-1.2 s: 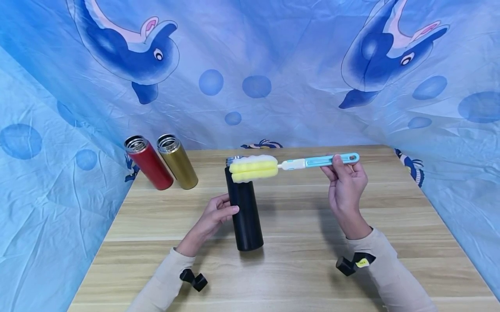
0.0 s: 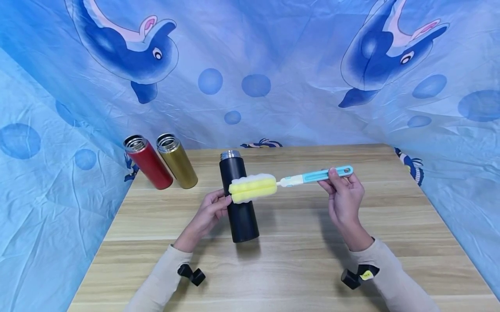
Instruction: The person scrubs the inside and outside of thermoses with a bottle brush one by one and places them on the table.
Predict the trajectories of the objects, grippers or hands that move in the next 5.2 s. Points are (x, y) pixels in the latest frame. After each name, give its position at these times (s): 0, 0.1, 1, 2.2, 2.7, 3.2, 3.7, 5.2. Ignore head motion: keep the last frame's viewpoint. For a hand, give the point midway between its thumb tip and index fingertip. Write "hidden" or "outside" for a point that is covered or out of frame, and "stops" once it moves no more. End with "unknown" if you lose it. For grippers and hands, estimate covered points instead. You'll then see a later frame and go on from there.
black thermos: (239, 197) (238, 196) (231, 186) (229, 180) (228, 180) (228, 179) (226, 178) (222, 174)
yellow sponge bottle brush with blue handle: (291, 181) (291, 182) (293, 203) (292, 212) (290, 213) (291, 211) (294, 211) (338, 181)
left hand: (230, 196) (229, 194) (223, 184) (219, 179) (218, 179) (219, 178) (217, 178) (215, 176)
right hand: (330, 170) (330, 170) (330, 187) (327, 198) (326, 197) (325, 197) (329, 196) (378, 177)

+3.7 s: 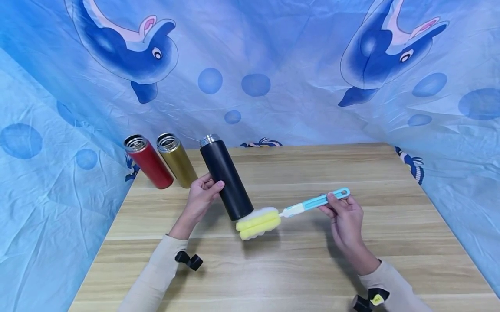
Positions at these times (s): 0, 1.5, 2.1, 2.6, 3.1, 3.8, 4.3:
black thermos: (226, 178) (222, 173) (216, 161) (213, 158) stops
yellow sponge bottle brush with blue handle: (294, 210) (338, 180) (352, 171) (361, 170) (363, 170) (361, 174) (357, 176)
left hand: (217, 177) (215, 175) (211, 165) (207, 160) stops
right hand: (328, 195) (378, 175) (392, 173) (399, 176) (400, 179) (396, 183) (387, 187)

